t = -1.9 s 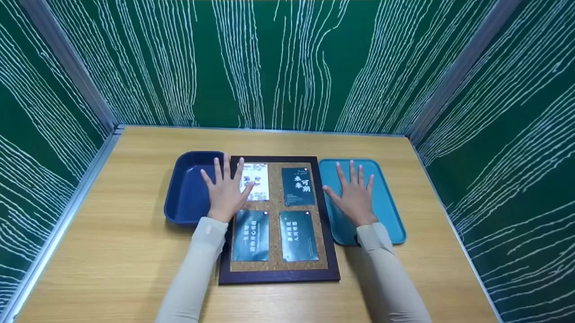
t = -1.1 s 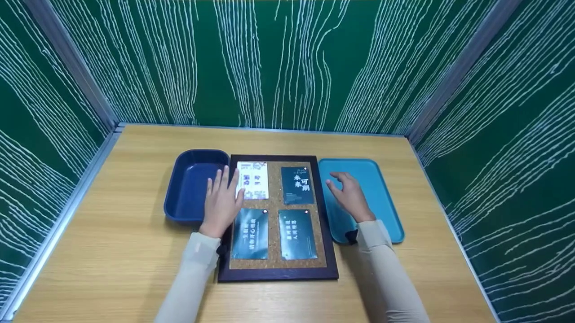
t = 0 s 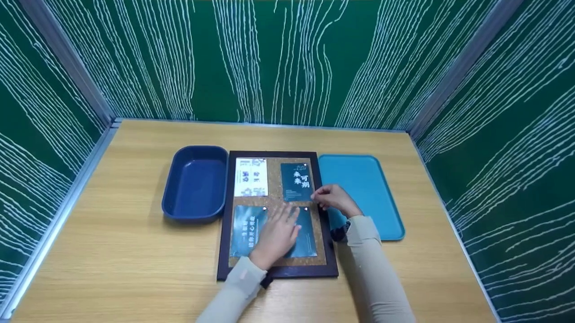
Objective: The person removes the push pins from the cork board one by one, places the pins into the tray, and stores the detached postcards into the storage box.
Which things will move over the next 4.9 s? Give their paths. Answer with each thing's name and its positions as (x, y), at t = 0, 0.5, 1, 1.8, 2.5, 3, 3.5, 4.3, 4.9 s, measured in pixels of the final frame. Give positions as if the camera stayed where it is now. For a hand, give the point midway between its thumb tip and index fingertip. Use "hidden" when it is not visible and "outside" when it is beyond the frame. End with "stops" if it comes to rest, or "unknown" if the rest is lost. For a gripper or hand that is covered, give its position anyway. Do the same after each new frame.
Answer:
left hand: (311, 214) (322, 228) (321, 231) stops
right hand: (323, 195) (322, 201) (321, 205) (318, 206) stops

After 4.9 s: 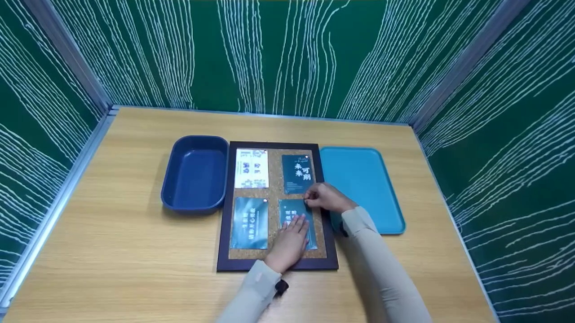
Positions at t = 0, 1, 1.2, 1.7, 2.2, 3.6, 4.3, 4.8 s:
small metal push pin: (305, 200) (315, 189) (317, 188) (329, 180) (342, 178) (362, 180) stops
right hand: (316, 199) (325, 189) (329, 187) (340, 181) (353, 178) (373, 178) stops

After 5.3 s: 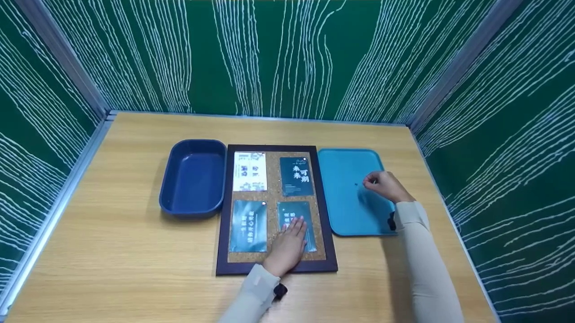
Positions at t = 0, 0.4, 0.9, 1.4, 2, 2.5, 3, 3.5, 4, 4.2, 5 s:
right hand: (376, 182) (376, 182) (375, 186) (362, 191) (341, 194) (330, 198) (325, 203) stops

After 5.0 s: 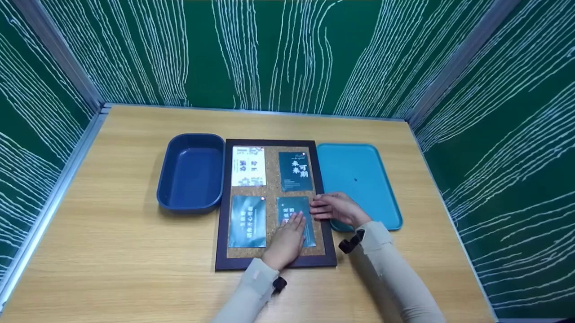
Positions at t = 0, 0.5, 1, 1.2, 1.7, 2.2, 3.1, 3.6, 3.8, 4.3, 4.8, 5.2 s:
right hand: (326, 196) (325, 196) (322, 194) (324, 196) (326, 197) (326, 197) (319, 201) (319, 207) stops

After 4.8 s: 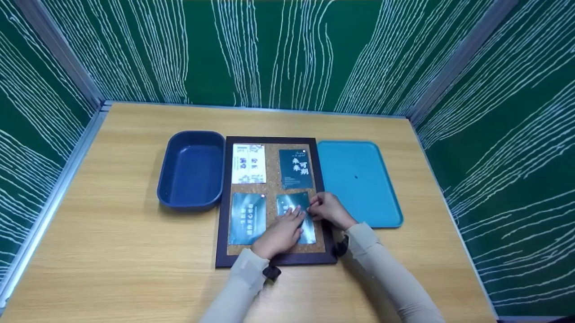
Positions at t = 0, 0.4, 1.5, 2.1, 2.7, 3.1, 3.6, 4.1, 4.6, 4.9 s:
teal postcard with white Chinese text: (296, 218) (296, 219) (296, 219) (297, 218) (297, 219) (297, 218) (296, 218) (296, 218) (294, 207) (289, 199)
left hand: (315, 218) (299, 197) (176, 156) (157, 168) (170, 173) stops
right hand: (320, 206) (321, 205) (321, 206) (322, 205) (321, 206) (321, 205) (321, 205) (321, 204) (320, 193) (315, 184)

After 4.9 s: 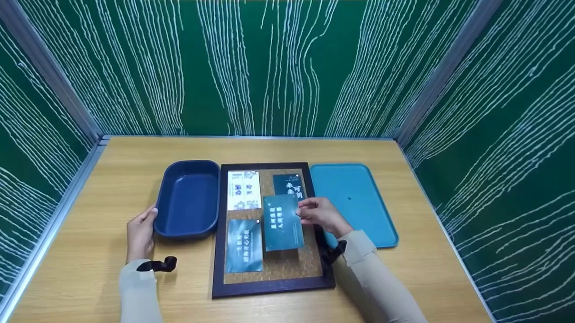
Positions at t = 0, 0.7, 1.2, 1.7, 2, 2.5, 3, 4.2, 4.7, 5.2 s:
teal postcard with white Chinese text: (283, 223) (259, 198) (238, 187) (217, 184) (206, 186) (198, 188) (197, 190) (192, 204) stops
right hand: (308, 207) (286, 184) (267, 174) (246, 172) (236, 174) (228, 175) (226, 176) (219, 182) (220, 183) (225, 183)

